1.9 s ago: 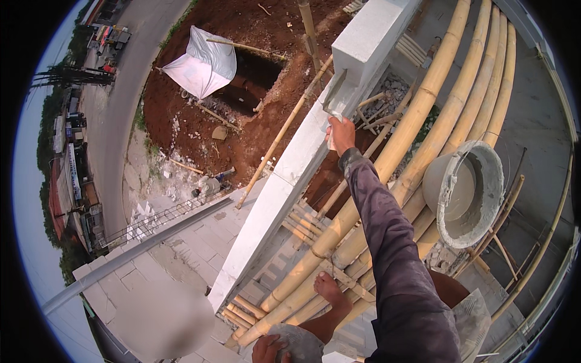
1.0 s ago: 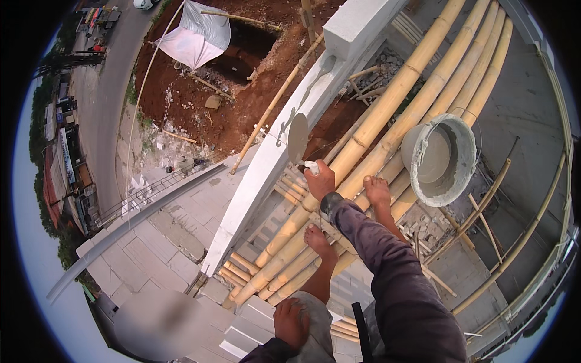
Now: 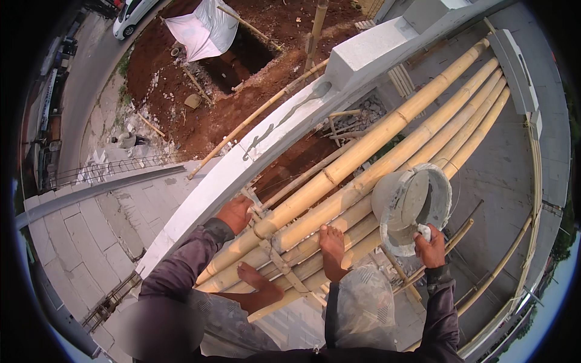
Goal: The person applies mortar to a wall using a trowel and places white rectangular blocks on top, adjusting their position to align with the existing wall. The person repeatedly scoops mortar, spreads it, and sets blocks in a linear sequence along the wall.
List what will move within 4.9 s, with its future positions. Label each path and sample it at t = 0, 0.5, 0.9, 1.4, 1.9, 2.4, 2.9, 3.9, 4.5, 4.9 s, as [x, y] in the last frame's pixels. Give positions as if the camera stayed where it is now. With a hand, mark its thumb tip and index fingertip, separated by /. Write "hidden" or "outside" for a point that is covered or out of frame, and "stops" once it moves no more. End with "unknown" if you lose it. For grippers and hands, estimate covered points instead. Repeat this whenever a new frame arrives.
round-bladed metal trowel: [410, 213] [321, 90] [278, 118] [229, 164] [262, 138] [364, 135] [415, 209] [357, 73] [353, 79] [451, 183]
left hand: [248, 217]/[249, 205] [211, 224]/[208, 212] [222, 233]/[218, 223] [232, 250]/[228, 240] [232, 238]/[227, 228] [206, 195]/[204, 184] [221, 177]/[219, 167] [177, 276]/[172, 271] [181, 277]/[175, 270] [192, 213]/[189, 200]
right hand: [415, 237]/[421, 222] [333, 108]/[336, 103] [296, 124]/[299, 119] [250, 166]/[246, 160] [279, 145]/[279, 137] [373, 174]/[384, 155] [424, 211]/[435, 206] [375, 83]/[377, 83] [379, 88]/[382, 87] [476, 184]/[475, 188]

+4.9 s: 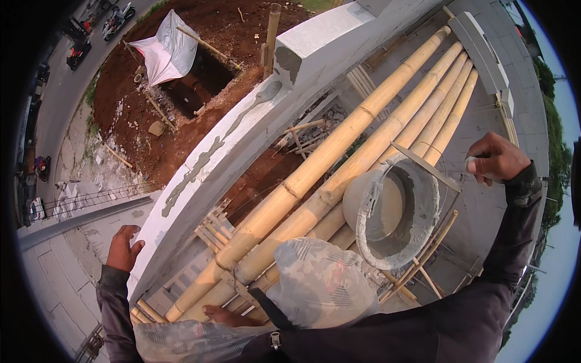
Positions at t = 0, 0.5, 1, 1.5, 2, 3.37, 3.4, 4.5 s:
round-bladed metal trowel: [438, 172] [394, 215] [341, 100] [302, 73] [417, 118] hidden hidden hidden
left hand: [141, 247]/[136, 232] [160, 235]/[159, 222] [147, 252]/[143, 241] [170, 342]/[165, 339] [141, 278]/[136, 269] outside outside outside
right hand: [469, 168]/[468, 172] [408, 230]/[414, 219] [372, 121]/[371, 119] [322, 77]/[326, 80] [456, 131]/[456, 133] [115, 282]/[116, 272] [120, 291]/[122, 279] outside

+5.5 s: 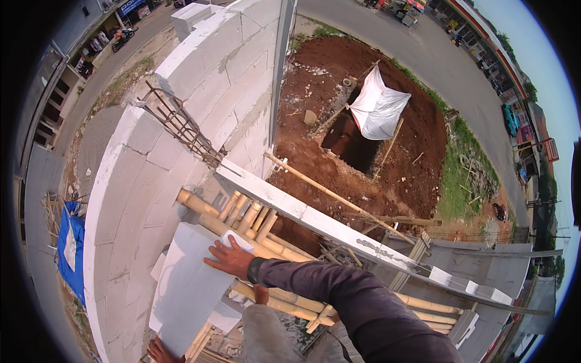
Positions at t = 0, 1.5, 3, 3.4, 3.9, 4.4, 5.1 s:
white rectangular block: [192, 286] [384, 248] [391, 247] [391, 248] [387, 245] [382, 244] [382, 245]
left hand: [180, 353]/[158, 339] [363, 248]/[382, 232] [371, 251]/[389, 236] [372, 250]/[390, 237] [375, 244]/[388, 232] [353, 247]/[353, 226] [347, 242]/[347, 224]
right hand: [228, 266]/[207, 258] [417, 272]/[422, 257] [420, 271]/[424, 256] [420, 272]/[425, 257] stops

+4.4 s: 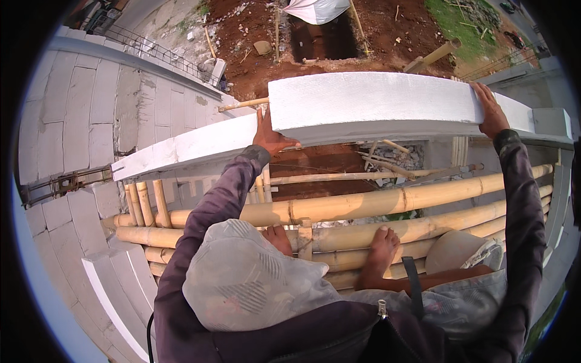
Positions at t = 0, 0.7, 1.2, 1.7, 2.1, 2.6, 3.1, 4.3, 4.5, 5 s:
round-bladed metal trowel: hidden hidden hidden hidden hidden hidden hidden [441, 285] [439, 277] [468, 291]
white rectangular block: [372, 104] [375, 106] [373, 107] [384, 106] [380, 105] [374, 105] [367, 108] [383, 99] stops
left hand: [298, 142]/[281, 108] [296, 140]/[280, 112] [291, 138]/[287, 121] [291, 142]/[285, 128] [290, 143]/[284, 129] [291, 145]/[284, 131] [278, 129]/[284, 124] [284, 31]/[302, 15] [350, 54]/[370, 36] [359, 57]/[377, 42]
right hand: [486, 119]/[473, 82] [486, 118]/[473, 83] [481, 121]/[469, 81] [502, 133]/[496, 88] [491, 128]/[484, 89] [469, 74]/[474, 73] [454, 55]/[457, 51] [467, 275]/[468, 283] [437, 277]/[445, 280] [455, 311]/[459, 314]

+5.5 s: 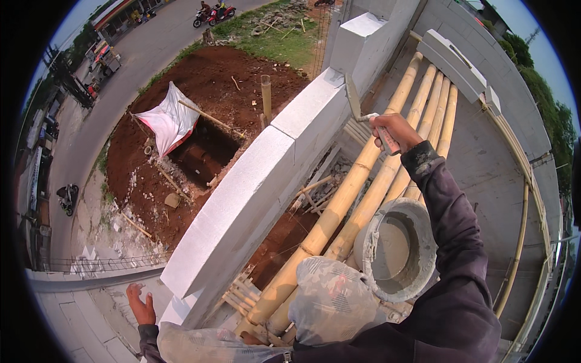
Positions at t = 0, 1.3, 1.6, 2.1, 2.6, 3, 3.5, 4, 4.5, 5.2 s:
round-bladed metal trowel: [359, 109] [321, 201] [406, 251] [431, 230] [286, 125] [245, 170] [389, 201] [401, 250] [398, 132] [378, 52]
left hand: [147, 297]/[139, 288] [135, 290]/[128, 282] [132, 265]/[127, 254] [129, 270]/[123, 260] [143, 343]/[134, 336] [151, 338]/[143, 332] [141, 283]/[134, 271] [147, 236]/[143, 222] [170, 270]/[162, 245] [140, 338]/[128, 327]
right hand: [375, 121]/[375, 129] [337, 215]/[336, 219] [423, 264]/[429, 259] [449, 253]/[449, 256] [319, 131]/[317, 121] [279, 166]/[273, 160] [421, 234]/[428, 218] [418, 258]/[421, 255] [422, 147]/[425, 149] [397, 62]/[396, 62]

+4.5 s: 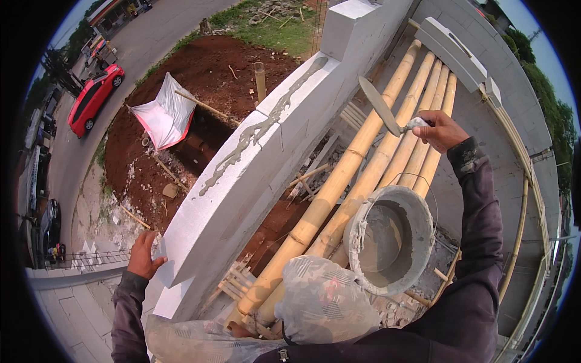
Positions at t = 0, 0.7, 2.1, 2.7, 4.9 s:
round-bladed metal trowel: [388, 114] [370, 37] [385, 108] [363, 48] [431, 83]
left hand: [158, 260]/[151, 235] [133, 328]/[121, 317] [139, 236]/[132, 223] [119, 308]/[109, 299] [126, 280]/[119, 268]
right hand: [414, 132]/[418, 134] [391, 46]/[390, 46] [411, 118]/[410, 117] [385, 49]/[386, 54] [449, 69]/[444, 66]

